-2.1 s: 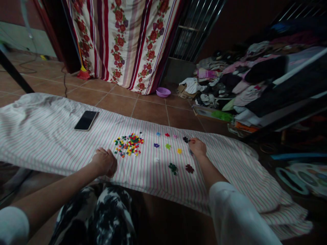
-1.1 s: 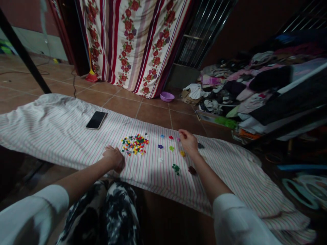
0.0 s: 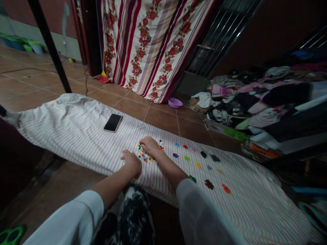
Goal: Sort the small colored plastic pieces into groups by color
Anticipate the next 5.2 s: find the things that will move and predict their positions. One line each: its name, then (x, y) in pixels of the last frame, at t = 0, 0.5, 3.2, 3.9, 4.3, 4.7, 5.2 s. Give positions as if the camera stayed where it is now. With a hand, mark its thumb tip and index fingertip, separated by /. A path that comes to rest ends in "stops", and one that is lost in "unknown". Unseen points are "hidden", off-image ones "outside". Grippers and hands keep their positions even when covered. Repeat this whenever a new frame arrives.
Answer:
small black plastic piece: (141, 144) (141, 143) (208, 158) (205, 155) (205, 155) (206, 155) hidden
left hand: (135, 180)/(135, 154) (136, 180)/(136, 154) (135, 179)/(136, 163) stops
right hand: (142, 144)/(139, 146) (143, 142)/(140, 143) (211, 160)/(209, 157) (209, 157)/(205, 154) (208, 158)/(205, 154) (209, 158)/(206, 155) (206, 155)/(201, 152)

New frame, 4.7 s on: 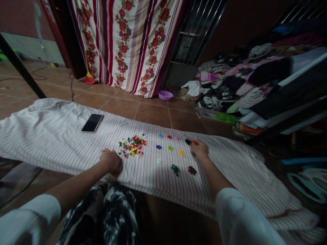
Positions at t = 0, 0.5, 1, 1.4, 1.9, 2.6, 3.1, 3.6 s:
small black plastic piece: hidden hidden hidden (129, 139) (129, 139) (128, 141) (141, 142) (172, 139)
left hand: (118, 175)/(116, 161) (117, 176)/(117, 160) (114, 177)/(115, 155) (115, 176)/(115, 151) (116, 177)/(117, 154) (113, 175)/(116, 155) (115, 176)/(117, 159) unknown
right hand: (193, 144)/(191, 142) (188, 142)/(185, 140) (147, 138)/(143, 137) (131, 138)/(129, 138) (130, 138)/(128, 138) (129, 140)/(130, 143) (141, 144)/(140, 144) (174, 142)/(172, 139)

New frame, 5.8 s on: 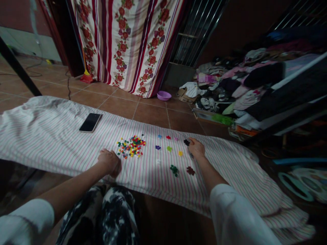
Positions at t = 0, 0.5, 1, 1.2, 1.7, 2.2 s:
right hand: (192, 143)/(188, 139) (166, 135)/(162, 132) (140, 140)/(134, 140) (137, 144)/(131, 142) (142, 141)/(136, 139) (138, 137)/(133, 137)

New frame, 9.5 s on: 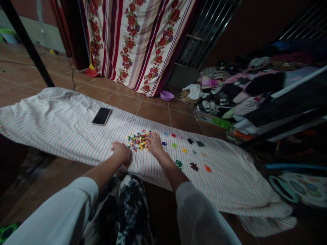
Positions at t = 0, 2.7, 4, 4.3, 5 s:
right hand: (147, 140)/(143, 140) (193, 142)/(190, 139) (193, 141)/(189, 137) (197, 141)/(193, 136) (156, 140)/(148, 137)

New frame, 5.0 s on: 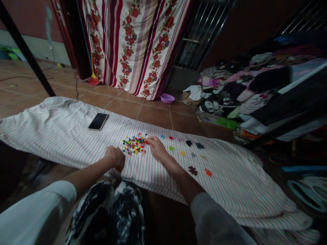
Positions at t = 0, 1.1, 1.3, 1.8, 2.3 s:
right hand: (150, 144)/(143, 140) (147, 148)/(140, 142) (148, 145)/(141, 141) (146, 139)/(144, 140) (144, 138)/(143, 139)

